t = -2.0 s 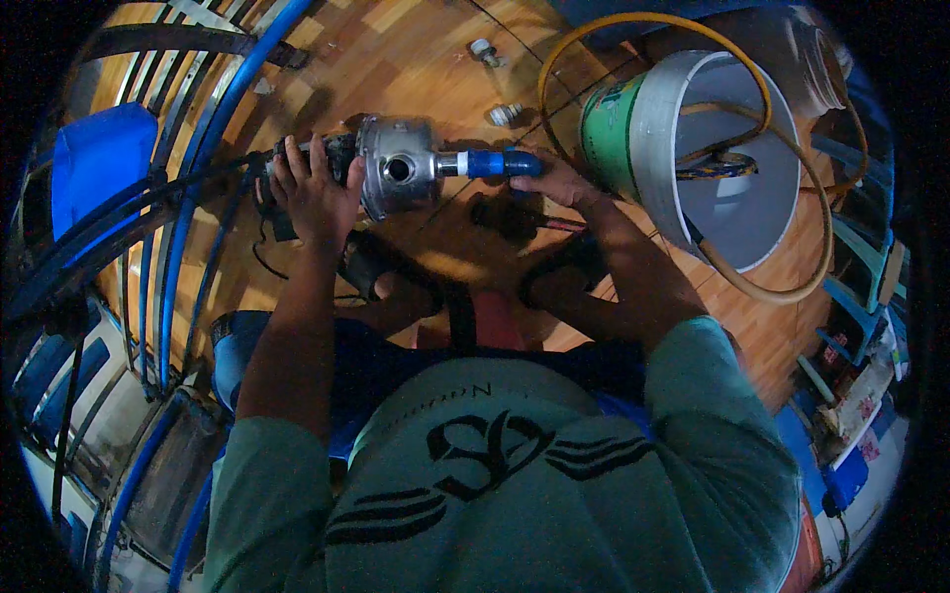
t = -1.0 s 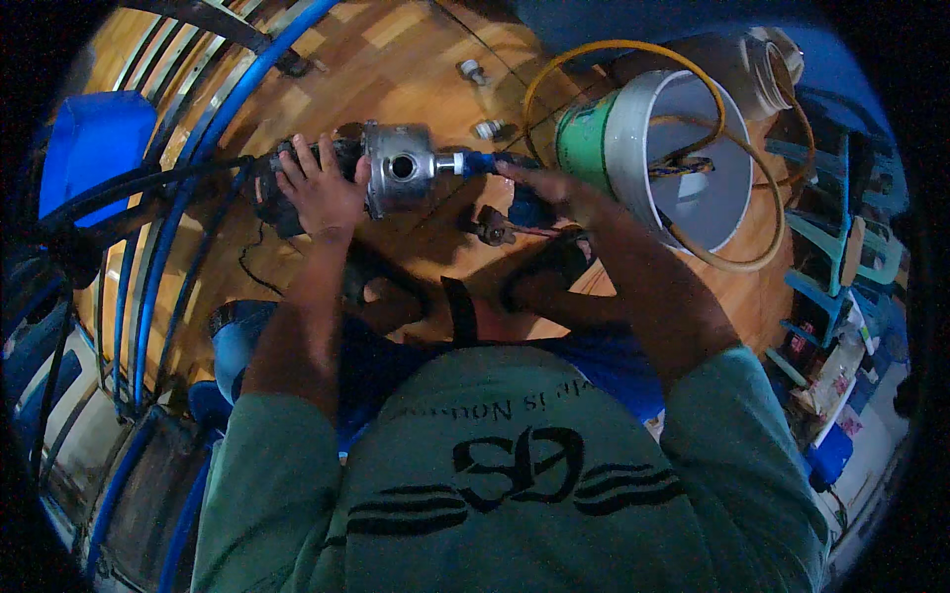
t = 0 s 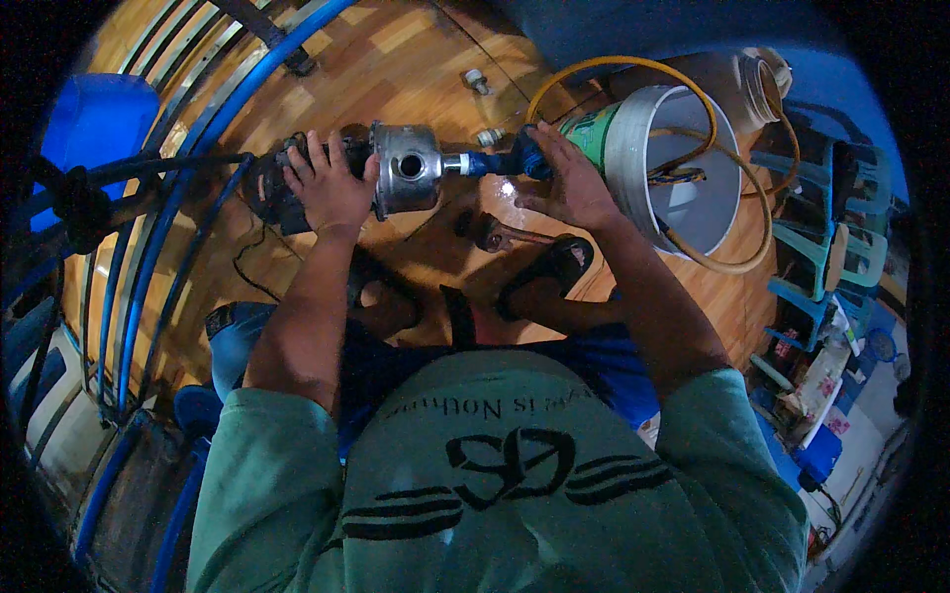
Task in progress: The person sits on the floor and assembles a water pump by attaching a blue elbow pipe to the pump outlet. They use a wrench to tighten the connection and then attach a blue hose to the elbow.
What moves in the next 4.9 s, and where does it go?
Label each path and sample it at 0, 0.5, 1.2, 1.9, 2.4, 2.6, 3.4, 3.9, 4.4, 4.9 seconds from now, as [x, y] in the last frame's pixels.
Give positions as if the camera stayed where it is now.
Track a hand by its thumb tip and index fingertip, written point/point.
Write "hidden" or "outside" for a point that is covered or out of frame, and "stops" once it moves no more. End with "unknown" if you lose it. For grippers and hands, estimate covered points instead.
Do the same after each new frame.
blue elbow pipe: [509, 162] [518, 153] [512, 151] [460, 272] stops
rusty pipe wrench: [524, 237] [524, 237] [524, 237] [519, 240] [534, 247] [558, 287] [420, 306] [413, 296] [447, 263] [480, 244]
left hand: [370, 159]/[330, 132] [365, 163]/[324, 135] [366, 165]/[326, 138] [365, 165]/[329, 132] [375, 165]/[337, 132] [369, 175]/[324, 136] [339, 180]/[290, 145] [335, 178]/[295, 140] [331, 191]/[283, 155] [328, 192]/[280, 158]
right hand: [517, 184]/[534, 124] [495, 122]/[511, 110] [487, 110]/[498, 114] [538, 250]/[545, 234] [556, 263]/[556, 245] [578, 296]/[574, 280] [500, 243]/[493, 235] [486, 227]/[487, 224] [504, 205]/[499, 199] [527, 209]/[521, 197]

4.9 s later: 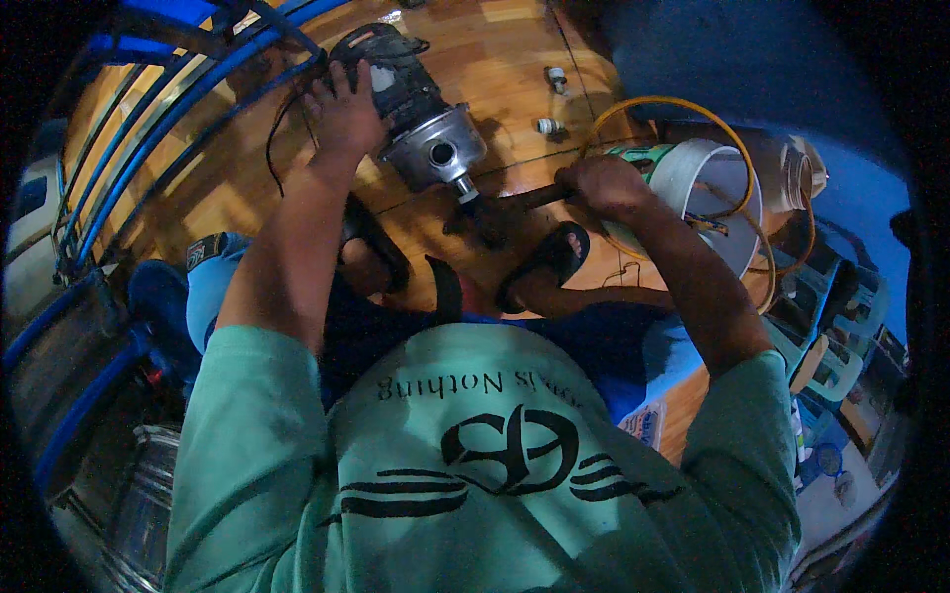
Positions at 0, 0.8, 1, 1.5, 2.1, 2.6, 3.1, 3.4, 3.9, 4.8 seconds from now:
rusty pipe wrench: [540, 196] [559, 367] [560, 363] [529, 262] [517, 220] [519, 219] [490, 202] [519, 202] [652, 264] [592, 90]
left hand: [389, 112]/[363, 61] [493, 153]/[477, 139] [489, 154]/[478, 147] [475, 189]/[473, 187] [445, 223]/[452, 200] [467, 230]/[460, 208] [444, 219]/[441, 209] [459, 182]/[461, 171] [518, 68]/[488, 54] [440, 188]/[461, 202]
right hand: [571, 199]/[569, 187] [548, 177]/[529, 176] [542, 187]/[528, 169] [520, 201]/[523, 179] [527, 225]/[523, 210] [544, 228]/[534, 217] [497, 208]/[495, 188] [518, 172]/[502, 182] [573, 130]/[557, 102] [585, 130]/[576, 104]

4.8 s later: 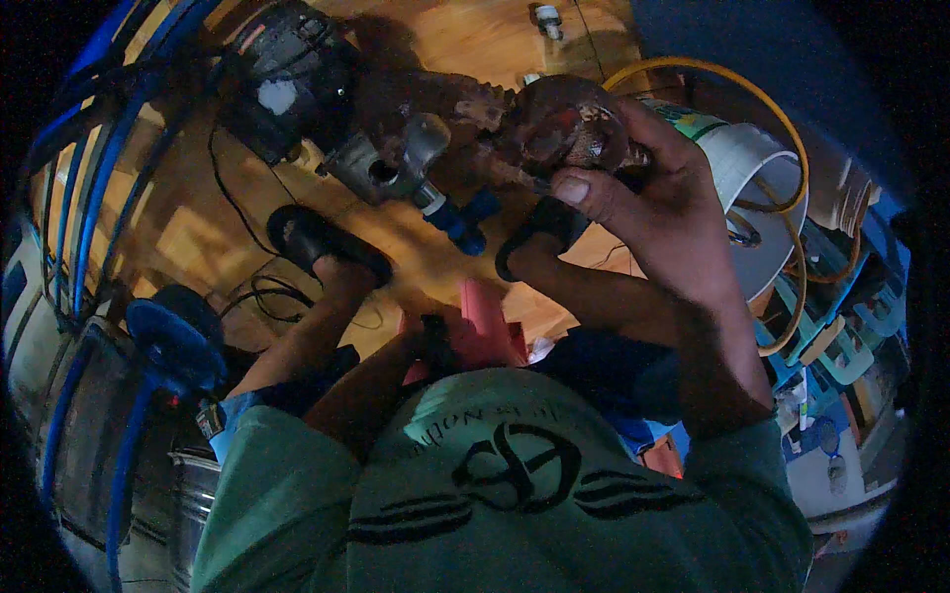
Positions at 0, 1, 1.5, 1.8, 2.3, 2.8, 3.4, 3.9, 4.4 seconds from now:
rusty pipe wrench: [561, 133] [489, 296] [438, 325] [412, 325] [460, 331] [505, 194] [496, 161] [494, 182] [501, 172]
left hand: [389, 195]/[421, 199] [347, 270]/[367, 227] [308, 311]/[313, 293] [303, 318]/[306, 284] [325, 338]/[327, 280] [395, 174]/[398, 165] [445, 181]/[432, 153] [379, 158]/[353, 134] [339, 92]/[280, 54]
right hand: [552, 186]/[542, 119] [483, 323]/[483, 293] [439, 397]/[445, 312] [417, 394]/[427, 309] [445, 394]/[454, 308] [502, 239]/[512, 215] [504, 196]/[506, 188] [513, 182]/[504, 169] [521, 169]/[520, 156]

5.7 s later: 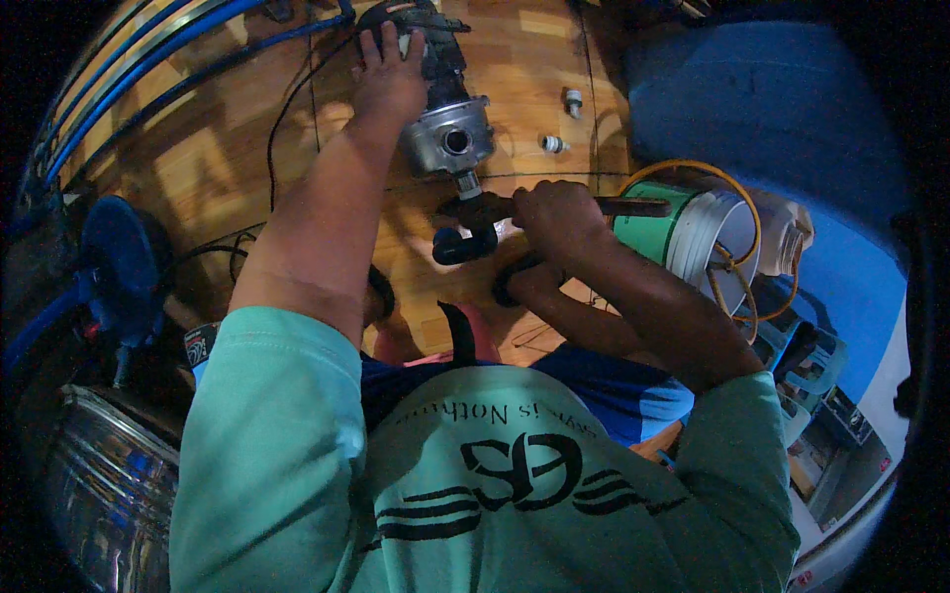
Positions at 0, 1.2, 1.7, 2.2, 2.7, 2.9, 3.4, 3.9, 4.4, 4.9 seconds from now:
blue elbow pipe: [468, 248] [467, 261] [469, 259] [469, 259] [473, 257] [478, 268] [495, 261] [499, 259] [508, 250] [530, 245]
right hand: [522, 225]/[531, 210] [544, 209]/[550, 196] [527, 229]/[535, 215] [535, 223]/[538, 218] [542, 208]/[546, 190] [541, 195]/[547, 182] [547, 216]/[553, 199] [530, 222]/[542, 211] [543, 192]/[550, 182] [551, 220]/[552, 204]

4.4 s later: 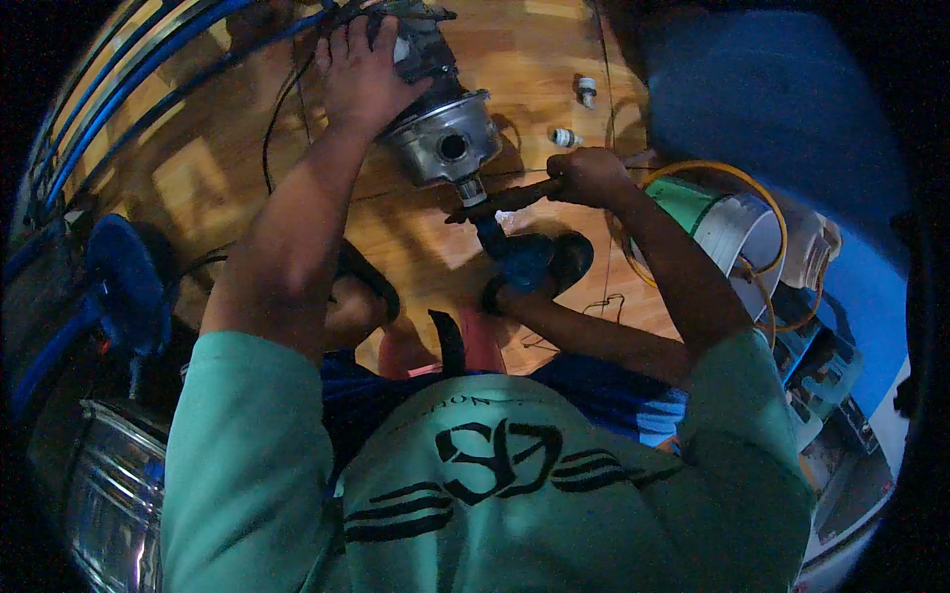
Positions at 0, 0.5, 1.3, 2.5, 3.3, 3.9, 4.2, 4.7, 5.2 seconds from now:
blue elbow pipe: [514, 255] [535, 254] [524, 250] [507, 244] [514, 238] [493, 231] [486, 244] stops
rusty pipe wrench: [537, 191] [540, 217] [534, 211] [536, 224] [542, 206] [531, 189] [543, 206] [585, 220] [553, 246]
left hand: [421, 78]/[392, 16] [422, 76]/[392, 17] [423, 77]/[393, 16] [424, 76]/[393, 17] [423, 81]/[395, 21] [419, 79]/[386, 18] [447, 123]/[435, 103] [517, 192]/[515, 173] [444, 167]/[438, 139]
right hand: [552, 194]/[559, 182] [558, 228]/[560, 209] [547, 230]/[550, 219] [546, 239]/[547, 219] [561, 222]/[562, 203] [545, 189]/[550, 182] [542, 235]/[540, 215] [580, 222]/[566, 183] [570, 276]/[579, 242]

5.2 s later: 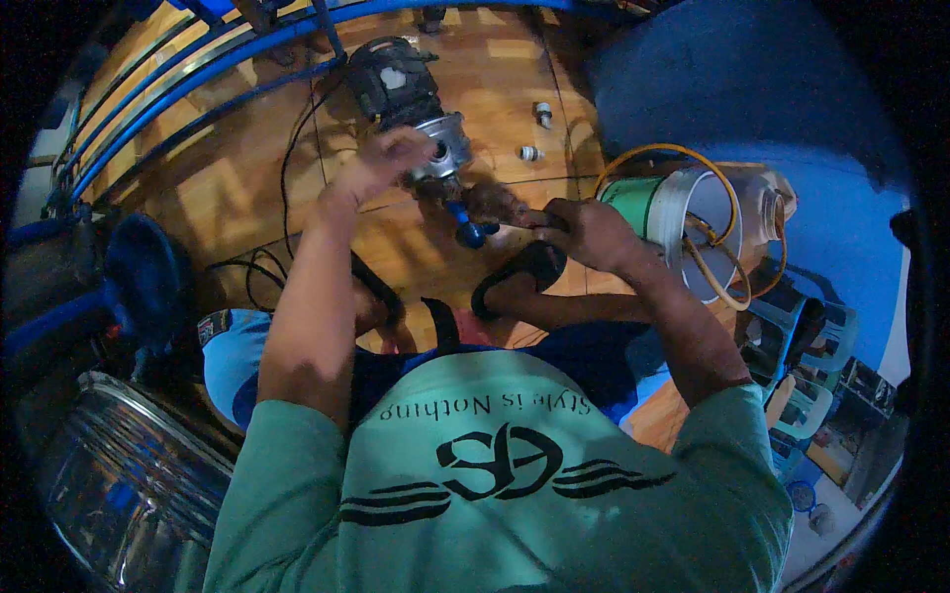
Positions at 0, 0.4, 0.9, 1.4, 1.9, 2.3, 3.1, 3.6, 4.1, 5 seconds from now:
blue elbow pipe: [471, 230] [471, 230] [471, 230] [473, 229] [457, 260] [460, 247] [467, 245] [464, 270] [462, 252] [467, 252]
rusty pipe wrench: [525, 216] [497, 214] [496, 198] [499, 197] [501, 201] [513, 195] [514, 195] [510, 197] [515, 207] [511, 192]
left hand: [435, 152]/[429, 141] [424, 97]/[394, 49] [422, 99]/[389, 53] [430, 104]/[390, 51] [430, 105]/[383, 52] [429, 103]/[378, 54] [435, 103]/[392, 51] stops
right hand: [542, 237]/[547, 213] [505, 227]/[497, 212] [501, 212]/[503, 208] [514, 207]/[506, 198] [509, 195]/[517, 189] [526, 199]/[531, 188] [524, 202]/[537, 193] [526, 203]/[530, 190] [534, 217]/[531, 200] [524, 203]/[524, 197]

